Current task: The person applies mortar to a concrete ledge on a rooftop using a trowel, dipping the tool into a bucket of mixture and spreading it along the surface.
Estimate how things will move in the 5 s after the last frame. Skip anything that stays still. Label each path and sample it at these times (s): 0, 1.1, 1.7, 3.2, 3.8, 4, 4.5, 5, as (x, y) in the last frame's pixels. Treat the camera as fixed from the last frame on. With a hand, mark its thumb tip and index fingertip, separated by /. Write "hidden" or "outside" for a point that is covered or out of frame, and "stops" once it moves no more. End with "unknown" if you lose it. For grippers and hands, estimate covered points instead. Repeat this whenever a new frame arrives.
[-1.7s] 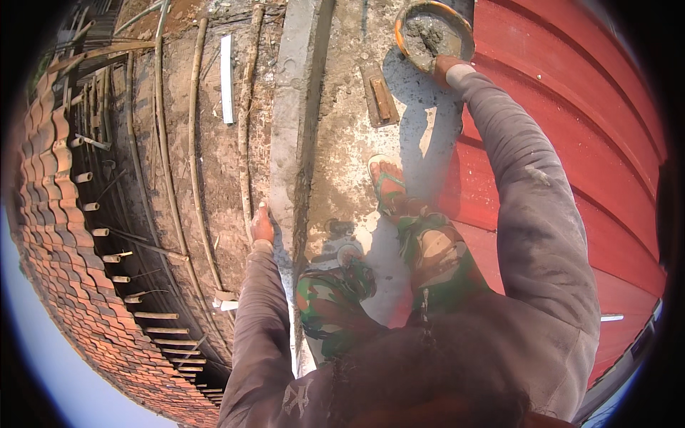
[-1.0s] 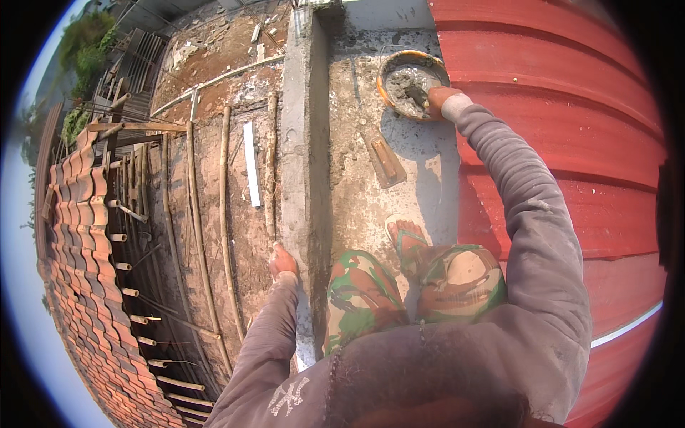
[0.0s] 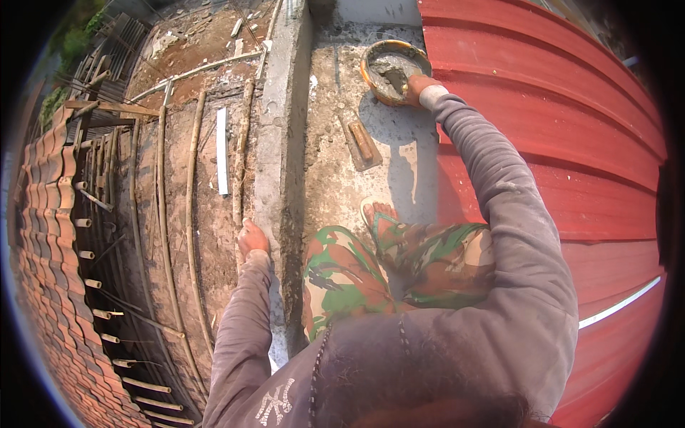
pointed trowel with yellow wooden handle: (402, 83) (402, 77) (400, 87) (342, 137) (330, 93) (397, 72) (396, 82) (392, 75)
right hand: (411, 92)/(415, 89) (412, 82)/(418, 80) (397, 84)/(397, 94) (344, 134)/(333, 140) (330, 66)/(328, 67) (393, 62)/(396, 76) (393, 85)/(394, 93) (393, 68)/(382, 75)

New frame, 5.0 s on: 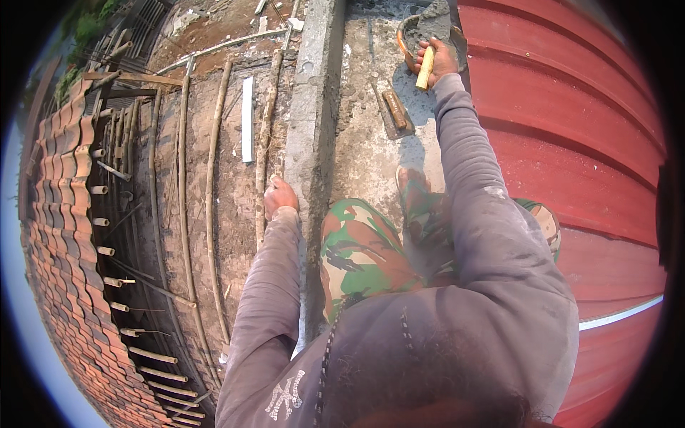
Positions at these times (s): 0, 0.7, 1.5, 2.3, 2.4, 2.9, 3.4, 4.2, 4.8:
pointed trowel with yellow wooden handle: (431, 45) (432, 44) (414, 68) (372, 109) (364, 129) (338, 175) (382, 116) (436, 62) (411, 76)
right hand: (432, 39)/(421, 45) (424, 55)/(429, 56) (412, 63)/(405, 73) (360, 117)/(360, 123) (355, 137)/(359, 139) (332, 172)/(331, 176) (355, 126)/(360, 130) (424, 57)/(431, 65) (411, 75)/(405, 77)

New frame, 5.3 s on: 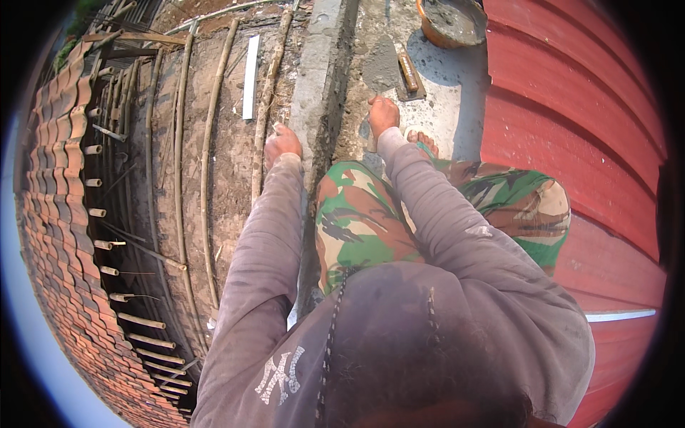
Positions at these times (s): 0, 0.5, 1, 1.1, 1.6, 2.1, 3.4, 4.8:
pointed trowel with yellow wooden handle: (380, 86) (336, 105) (332, 139) (339, 137) (343, 107) (397, 74) (427, 18) (427, 18)
rectangular wooden plastering float: (408, 73) (408, 73) (408, 73) (408, 73) (408, 73) (408, 73) (347, 91) (337, 85)
left hand: (278, 125)/(280, 140) (272, 130)/(273, 145) (273, 127)/(276, 139) (273, 125)/(277, 137) (274, 128)/(277, 143) (276, 126)/(277, 140) (268, 133)/(269, 149) (267, 136)/(268, 155)
right hand: (375, 96)/(370, 106) (341, 97)/(340, 114) (341, 136)/(342, 153) (351, 129)/(349, 147) (348, 103)/(345, 120) (393, 83)/(389, 89) (347, 90)/(353, 80) (336, 83)/(342, 79)

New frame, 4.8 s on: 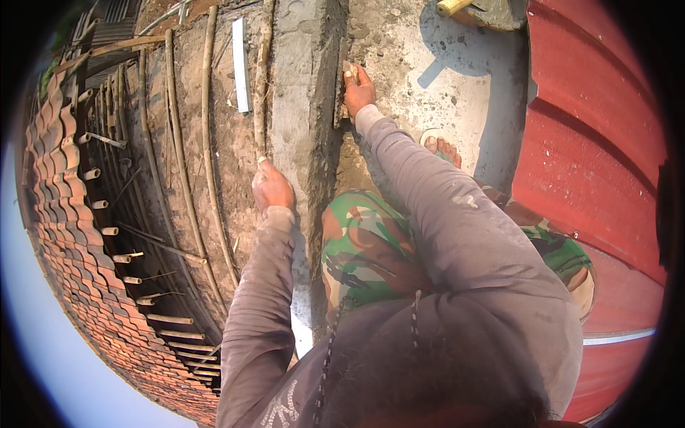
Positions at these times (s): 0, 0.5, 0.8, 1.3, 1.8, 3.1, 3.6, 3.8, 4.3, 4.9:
rectangular wooden plastering float: (345, 83) (357, 42) (347, 129) (375, 26) (364, 117) (334, 84) (331, 111) (334, 61) (339, 36) (362, 24)
left hand: (263, 159)/(270, 172) (268, 152)/(275, 162) (267, 156)/(276, 168) (269, 153)/(279, 162) stops
right hand: (346, 72)/(353, 65) (359, 31)/(365, 27) (350, 110)/(358, 99) (379, 31)/(390, 21) (366, 92)/(376, 81) (345, 48)/(344, 44) (342, 74)/(344, 68) (344, 29)/(346, 25) (349, 10)/(350, 6) (364, 5)/(362, 9)

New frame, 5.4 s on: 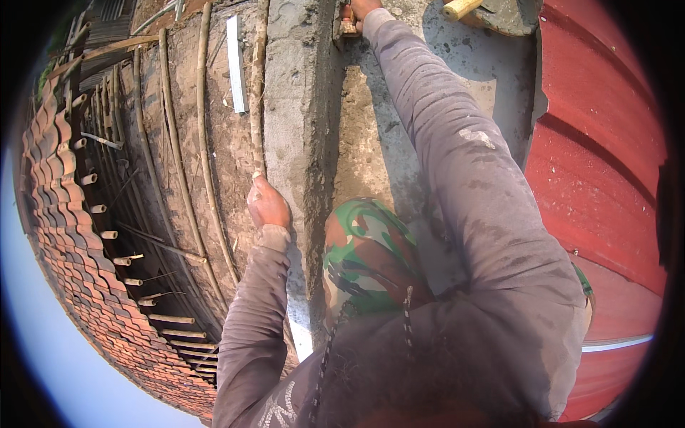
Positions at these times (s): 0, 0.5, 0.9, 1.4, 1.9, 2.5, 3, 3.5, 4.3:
rectangular wooden plastering float: (344, 21) (342, 107) (351, 84) (347, 78) (342, 79) (346, 103) (339, 86) (333, 122) (335, 104)
right hand: (346, 3)/(346, 6) (347, 90)/(345, 92) (353, 64)/(352, 66) (354, 63)/(351, 60) (351, 63)/(347, 59) (349, 74)/(349, 80) (344, 57)/(342, 67) (343, 97)/(347, 108) (341, 77)/(347, 84)

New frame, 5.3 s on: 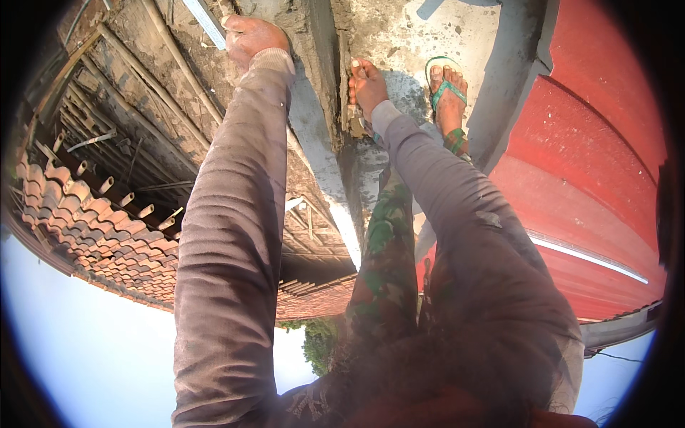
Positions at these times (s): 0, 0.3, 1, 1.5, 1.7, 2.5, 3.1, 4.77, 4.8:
rectangular wooden plastering float: (348, 86) (336, 53) (340, 104) (333, 46) (340, 89) (345, 60) (306, 34) (341, 103) (353, 80)
left hand: (226, 21)/(252, 29) (226, 17)/(247, 26) (227, 17)/(245, 28) (230, 11)/(248, 23) (233, 10)/(247, 22) (223, 46)/(251, 32) (384, 283)/(376, 272) (399, 266)/(381, 249) (399, 266)/(381, 249)
right hand: (352, 63)/(352, 60) (337, 33)/(340, 29) (341, 81)/(341, 77) (325, 27)/(330, 11) (339, 73)/(342, 61) (341, 51)/(353, 29) (299, 39)/(315, 12) (340, 95)/(346, 74) (350, 71)/(356, 52)

